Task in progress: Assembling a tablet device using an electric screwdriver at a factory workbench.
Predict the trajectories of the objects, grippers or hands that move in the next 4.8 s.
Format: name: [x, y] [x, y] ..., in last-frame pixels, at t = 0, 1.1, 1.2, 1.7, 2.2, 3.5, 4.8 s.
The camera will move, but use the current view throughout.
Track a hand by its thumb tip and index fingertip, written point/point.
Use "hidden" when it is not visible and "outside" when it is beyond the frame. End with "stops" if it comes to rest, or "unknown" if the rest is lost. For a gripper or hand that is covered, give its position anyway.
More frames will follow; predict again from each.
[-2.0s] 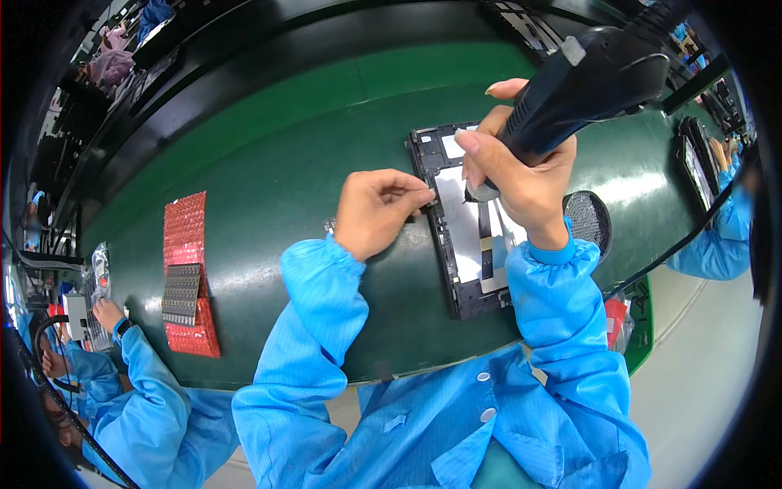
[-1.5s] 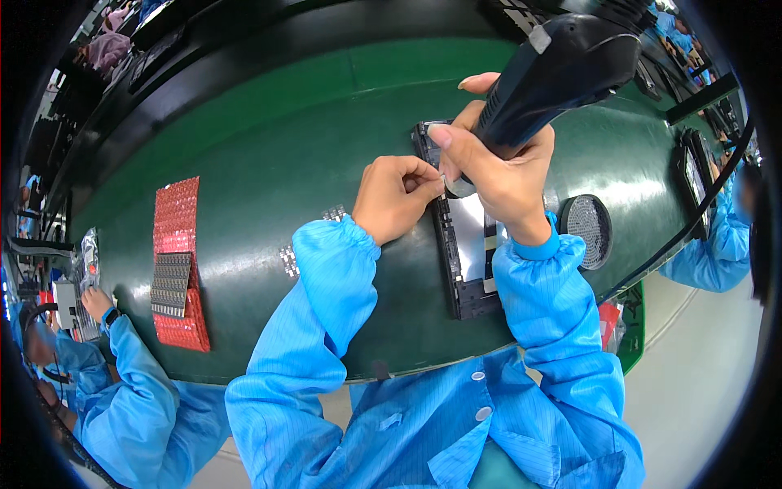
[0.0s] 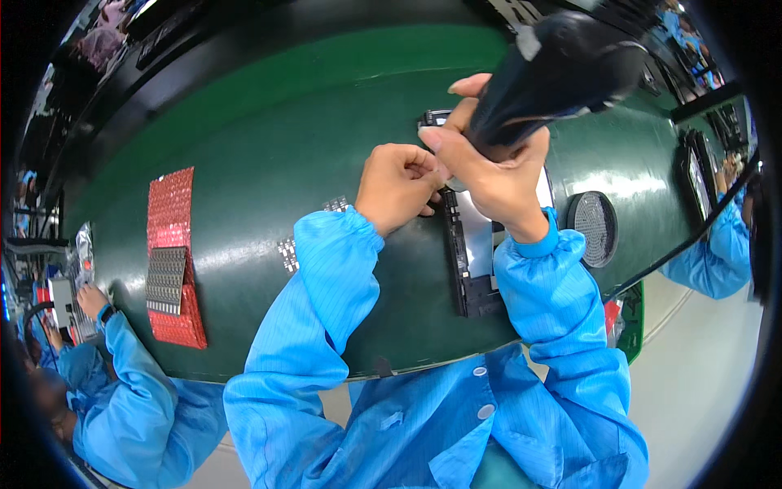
black electric screwdriver: [544, 83] [663, 186] [664, 189] [693, 198] [594, 120] [668, 162] [594, 166]
open tablet chassis: [486, 218] [486, 218] [486, 218] [483, 240] [492, 254] [191, 77] [191, 77]
open tablet chassis: hidden [477, 19] [477, 19] [477, 19] [477, 19] [477, 19] [428, 18]
left hand: [448, 173]/[441, 177] [454, 222]/[446, 143] [453, 217]/[445, 143] [453, 206]/[439, 144] [463, 200]/[457, 148] [496, 270]/[502, 243] [394, 74]/[391, 46]
right hand: [430, 135]/[455, 85] [615, 180]/[633, 163] [614, 181]/[631, 163] [637, 181]/[656, 156] [485, 156]/[511, 106] [585, 138]/[608, 96] [540, 171]/[557, 145]

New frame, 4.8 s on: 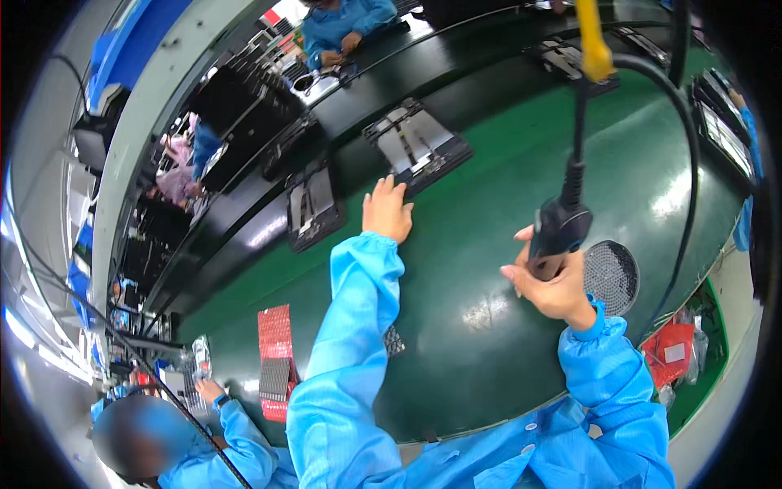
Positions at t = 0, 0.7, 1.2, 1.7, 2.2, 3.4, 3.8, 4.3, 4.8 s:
black electric screwdriver: [557, 235] [555, 220] [614, 185] [645, 186] [652, 207] [619, 234] [491, 216] [432, 220] [431, 237]
open tablet chassis: [418, 144] [427, 181] [487, 316] stops
strip of small metal parts: [391, 341] [391, 341] [391, 341] [363, 355] [373, 356] [361, 359] [361, 359] hidden hidden
left hand: [410, 207]/[398, 185] [431, 235]/[429, 195] [431, 368]/[423, 349] [370, 343]/[354, 333] [370, 347]/[361, 335] [437, 329]/[436, 322] [441, 304]/[437, 300] stops
right hand: [505, 266]/[515, 236] [526, 250]/[541, 235] [563, 216]/[576, 186] [588, 221]/[600, 183] [595, 234]/[609, 203] [546, 270]/[563, 211] [426, 286]/[427, 236] [391, 283]/[394, 246] [393, 296]/[393, 265]

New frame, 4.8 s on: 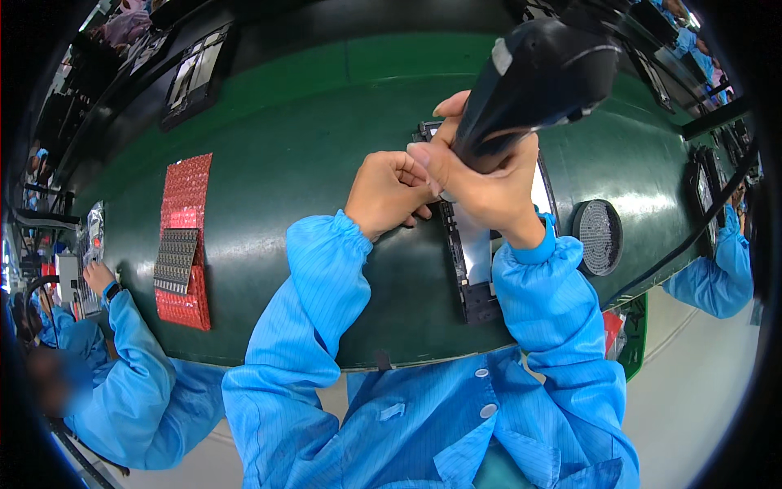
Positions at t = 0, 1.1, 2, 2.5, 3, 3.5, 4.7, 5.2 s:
black electric screwdriver: [519, 95] [678, 211] [682, 214] [553, 82] [540, 86] [528, 98] [594, 167] [561, 168]
open tablet chassis: [489, 222] [489, 222] [489, 222] [489, 222] [489, 222] [489, 222] [343, 19] [319, 31]
open tablet chassis: hidden [495, 24] [495, 24] [495, 24] [495, 24] [495, 24] [495, 24] [418, 31]
left hand: [437, 191]/[430, 184] [430, 202]/[418, 194] [430, 199]/[421, 200] [442, 194]/[435, 200] [443, 194]/[438, 201] [441, 192]/[438, 198] [313, 80]/[314, 59] [433, 61]/[454, 39]
right hand: [422, 149]/[439, 107] [628, 198]/[646, 179] [624, 195]/[644, 174] [458, 131]/[478, 84] [438, 134]/[459, 94] [429, 154]/[447, 109] [527, 182]/[541, 145] [570, 199]/[538, 155]

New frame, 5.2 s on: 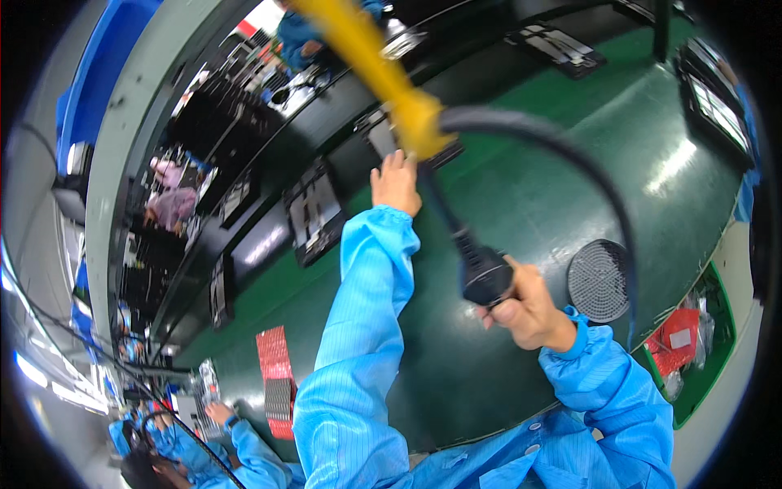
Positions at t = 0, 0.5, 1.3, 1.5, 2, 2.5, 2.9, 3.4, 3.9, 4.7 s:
black electric screwdriver: [486, 279] [451, 257] [587, 191] [579, 195] [628, 197] [648, 208] [630, 209] [631, 217] [561, 250] [402, 232]
open tablet chassis: [406, 137] [384, 140] [470, 297] [473, 308] stops
strip of small metal parts: [370, 365] [370, 365] [370, 365] [374, 361] [374, 361] [400, 342] [382, 347] [363, 351] stops
left hand: [407, 189]/[411, 159] [383, 177]/[380, 165] [466, 392]/[462, 362] [386, 357]/[372, 340] [381, 349]/[374, 338] [415, 323]/[406, 329] [391, 320]/[385, 322] [413, 346]/[411, 336] [424, 312]/[424, 308] [426, 300]/[426, 300]
right hand: [489, 312]/[471, 271] [471, 292]/[476, 249] [592, 203]/[556, 185] [585, 213]/[549, 181] [560, 243]/[573, 196] [583, 244]/[598, 207] [569, 256]/[583, 220] [568, 259]/[582, 220] [474, 303]/[479, 243] [368, 289]/[365, 254]

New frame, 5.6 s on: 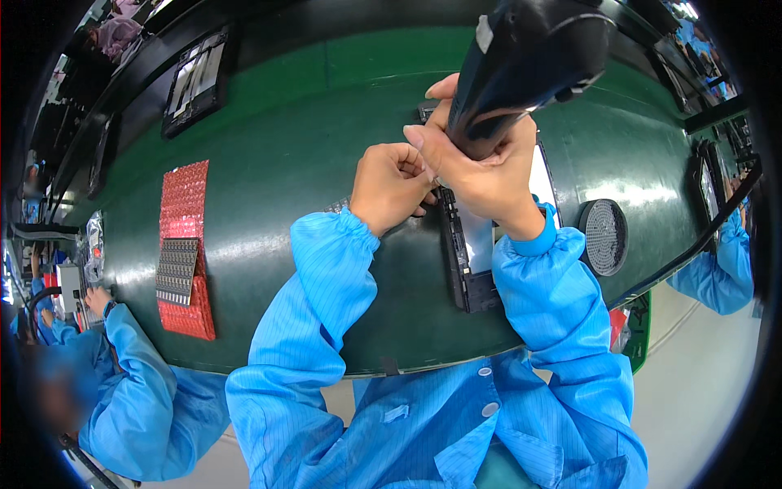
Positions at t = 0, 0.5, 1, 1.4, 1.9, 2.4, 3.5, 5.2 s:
black electric screwdriver: [519, 73] [632, 109] [694, 214] [684, 217] [674, 209] [710, 227] [581, 103] [605, 178]
open tablet chassis: [489, 214] [489, 214] [489, 214] [489, 214] [489, 214] [489, 214] [489, 214] [319, 13]
strip of small metal parts: [336, 208] [336, 208] [342, 218] [342, 223] [333, 222] [325, 222] stops
left hand: [436, 169]/[429, 176] [353, 163]/[349, 152] [350, 190]/[338, 174] [353, 190]/[344, 179] [382, 190]/[375, 188] [432, 204]/[433, 188] [381, 181]/[393, 168] [288, 81]/[292, 68]
right hand: [414, 133]/[430, 94] [507, 149]/[540, 67] [644, 198]/[664, 181] [632, 204]/[651, 187] [621, 198]/[640, 182] [656, 203]/[678, 180] [474, 145]/[496, 109] [534, 212]/[563, 170]

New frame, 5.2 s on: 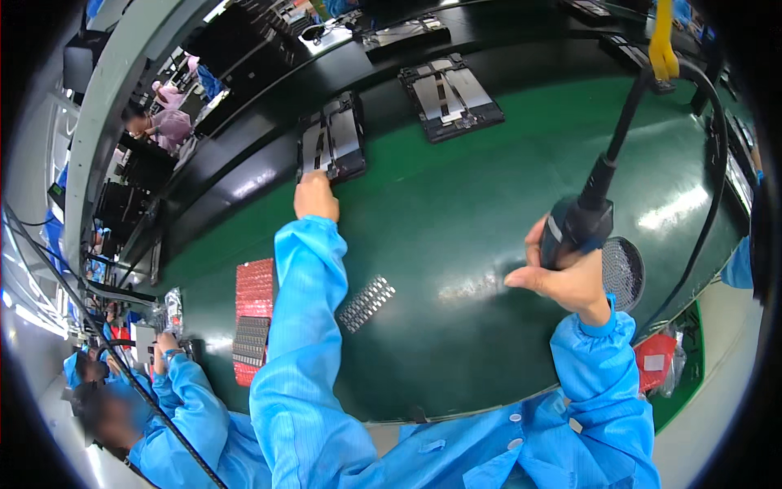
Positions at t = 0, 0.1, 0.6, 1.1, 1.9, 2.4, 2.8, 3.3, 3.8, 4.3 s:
black electric screwdriver: [574, 230] [581, 236] [576, 240] [675, 216] [679, 224] [695, 241] [625, 200] [498, 170] [493, 174] [484, 188]
open tablet chassis: [450, 95] [450, 95] [449, 88] [510, 216] [521, 267] [511, 278] stops
left hand: [327, 189]/[328, 178] [368, 180]/[374, 162] [433, 133]/[435, 118] [483, 297]/[494, 261] [500, 347]/[513, 337] [452, 301]/[450, 290] [461, 262]/[459, 258] [463, 255]/[458, 254] stops
right hand: [510, 279]/[532, 236] [514, 271]/[539, 240] [521, 273]/[536, 247] [599, 238]/[623, 218] [629, 227]/[643, 211] [644, 233]/[658, 216] [536, 225]/[555, 190] [432, 213]/[443, 190] [433, 209]/[443, 196] [417, 236]/[425, 213]

